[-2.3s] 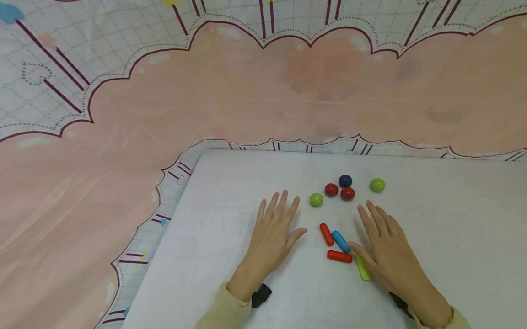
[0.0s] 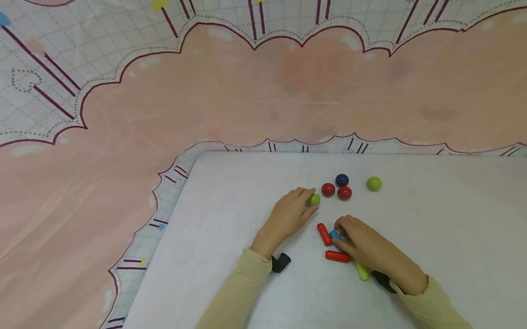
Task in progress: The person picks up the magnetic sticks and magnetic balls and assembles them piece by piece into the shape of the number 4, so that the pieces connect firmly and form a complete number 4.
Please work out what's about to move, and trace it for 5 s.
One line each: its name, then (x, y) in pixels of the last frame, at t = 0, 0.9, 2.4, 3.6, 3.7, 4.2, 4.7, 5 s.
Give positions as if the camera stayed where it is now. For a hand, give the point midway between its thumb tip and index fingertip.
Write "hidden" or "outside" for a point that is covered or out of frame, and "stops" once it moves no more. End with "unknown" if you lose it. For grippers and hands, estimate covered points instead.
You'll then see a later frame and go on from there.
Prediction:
green magnetic ball: (314, 199) (313, 199) (306, 200) (301, 210) (301, 212) (301, 217) stops
blue magnetic stick: (337, 238) (337, 237) (332, 233) (330, 226) (330, 225) (327, 223) (324, 224) (323, 224)
left hand: (311, 199) (310, 199) (303, 200) (297, 211) (297, 212) (297, 219) stops
right hand: (327, 237) (329, 238) (323, 231) (319, 226) (318, 225) (314, 226) (312, 227) (310, 227)

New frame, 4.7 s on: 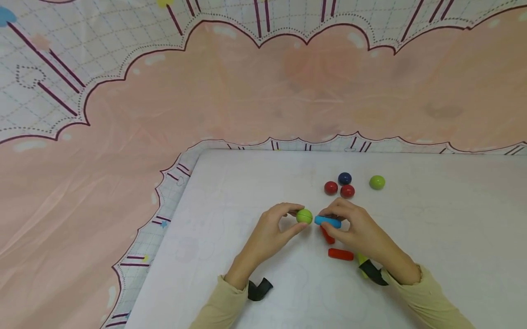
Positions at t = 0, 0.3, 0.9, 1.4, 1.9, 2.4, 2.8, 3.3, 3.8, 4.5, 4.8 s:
green magnetic ball: (305, 217) (305, 218) (304, 220) (301, 223) (300, 223) (296, 221) (293, 221) (290, 221) (287, 220) stops
blue magnetic stick: (328, 222) (326, 222) (326, 224) (323, 227) (322, 226) (317, 224) (314, 223) (311, 223) (307, 221) stops
right hand: (315, 225) (313, 225) (313, 227) (311, 229) (310, 229) (311, 228) (313, 228) (318, 223) (330, 212) (337, 199) (339, 196)

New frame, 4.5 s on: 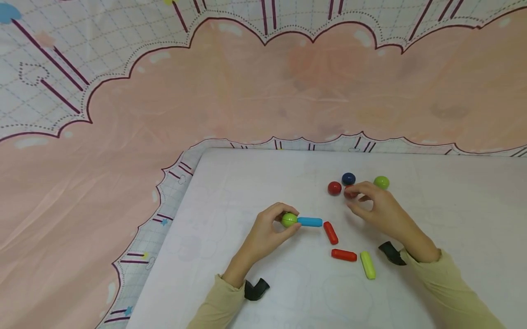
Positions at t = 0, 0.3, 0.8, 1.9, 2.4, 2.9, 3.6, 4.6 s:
green magnetic ball: (289, 220) (290, 219) (290, 217) (290, 217) (295, 216) (296, 215) stops
blue magnetic stick: (310, 221) (311, 221) (311, 219) (310, 218) (315, 217) (317, 216) stops
red magnetic ball: (350, 193) (350, 193) (351, 192) (353, 198) (354, 203) (351, 204) (342, 210) (339, 212)
left hand: (294, 221) (294, 220) (294, 218) (295, 218) (298, 217) (300, 216) stops
right hand: (341, 200) (343, 196) (343, 194) (345, 199) (346, 204) (343, 206) (335, 213) (332, 216)

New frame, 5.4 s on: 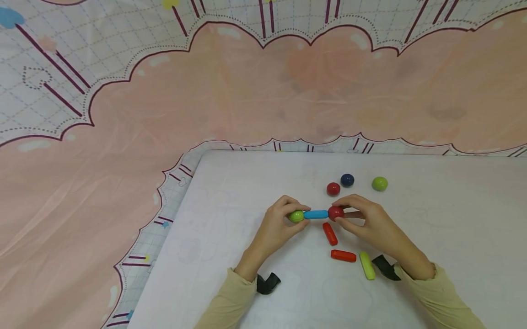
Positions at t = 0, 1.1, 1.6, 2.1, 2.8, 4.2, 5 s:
green magnetic ball: (296, 216) (285, 216) (281, 217) (281, 217) (282, 218) (282, 219) (287, 223)
blue magnetic stick: (316, 215) (304, 215) (300, 215) (300, 216) (301, 217) (302, 217) (307, 223)
red magnetic ball: (336, 213) (323, 213) (319, 214) (319, 215) (320, 215) (321, 216) (327, 223)
red magnetic stick: (330, 234) (330, 234) (330, 234) (329, 234) (333, 235) (341, 213) (335, 200)
left hand: (303, 217) (293, 217) (288, 218) (288, 219) (289, 219) (289, 220) (295, 224)
right hand: (329, 216) (327, 219) (323, 228) (321, 232) (322, 235) (333, 216) (329, 198)

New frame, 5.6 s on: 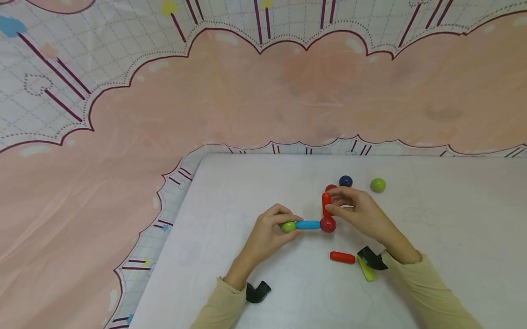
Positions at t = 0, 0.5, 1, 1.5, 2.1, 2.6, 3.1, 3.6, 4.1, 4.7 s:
right hand: (321, 203) (321, 203) (321, 209) (319, 212) (319, 213) (321, 215) (324, 219) (328, 233) (330, 251) (330, 260)

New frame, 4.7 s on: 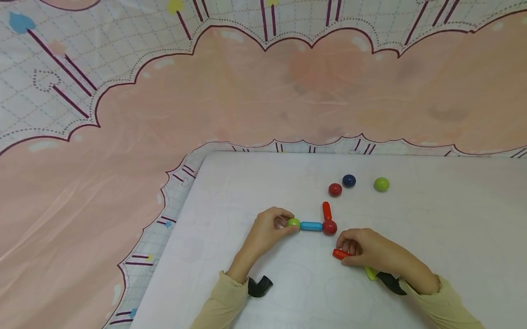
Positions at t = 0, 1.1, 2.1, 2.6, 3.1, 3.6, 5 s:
red magnetic stick: (343, 255) (342, 249) (330, 224) (322, 213) (308, 204) (298, 204) (294, 208)
right hand: (332, 258) (332, 250) (322, 222) (313, 207) (301, 201) (291, 200) (287, 204)

